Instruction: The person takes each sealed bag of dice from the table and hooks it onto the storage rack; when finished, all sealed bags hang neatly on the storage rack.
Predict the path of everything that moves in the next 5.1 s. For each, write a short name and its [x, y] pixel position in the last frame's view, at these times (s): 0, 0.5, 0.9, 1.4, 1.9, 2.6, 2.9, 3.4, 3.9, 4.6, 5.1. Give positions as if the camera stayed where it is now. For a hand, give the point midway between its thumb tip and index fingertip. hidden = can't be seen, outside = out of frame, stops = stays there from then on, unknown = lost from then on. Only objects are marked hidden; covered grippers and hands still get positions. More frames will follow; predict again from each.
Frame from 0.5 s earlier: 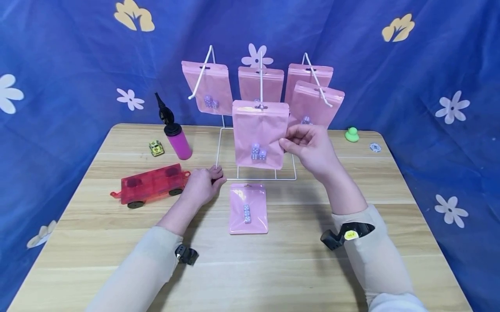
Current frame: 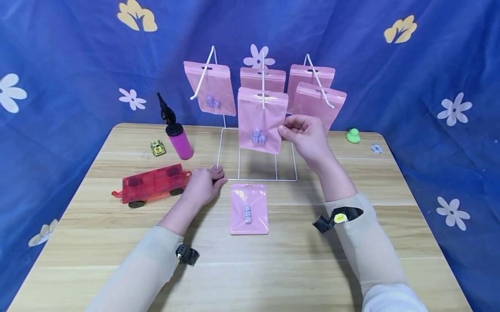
pink sealed bag of dice: [262, 121] [261, 111] stops
pink sealed bag of dice: [249, 209] [249, 209] [249, 209] [249, 209] [249, 209] [251, 207] [254, 207] [256, 198] [258, 175] [232, 148] [204, 135]
right hand: [266, 127] [265, 124] [269, 146] [265, 185] [257, 202] [252, 201] [254, 201] [259, 195] [264, 174] [242, 150] [215, 137]

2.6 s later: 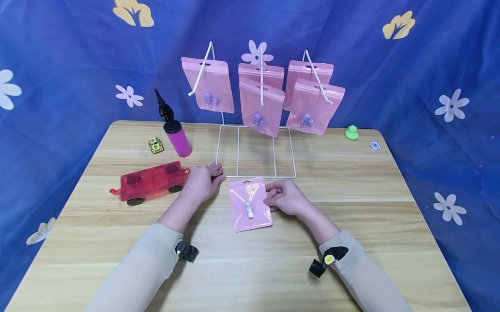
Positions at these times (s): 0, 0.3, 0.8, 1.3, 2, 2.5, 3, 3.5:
pink sealed bag of dice: [250, 205] [252, 204] [255, 195] [257, 173] [230, 145] [202, 132] [196, 123] [203, 111]
right hand: [250, 198] [253, 198] [258, 192] [262, 171] [241, 146] [213, 134] [203, 124] [207, 115]

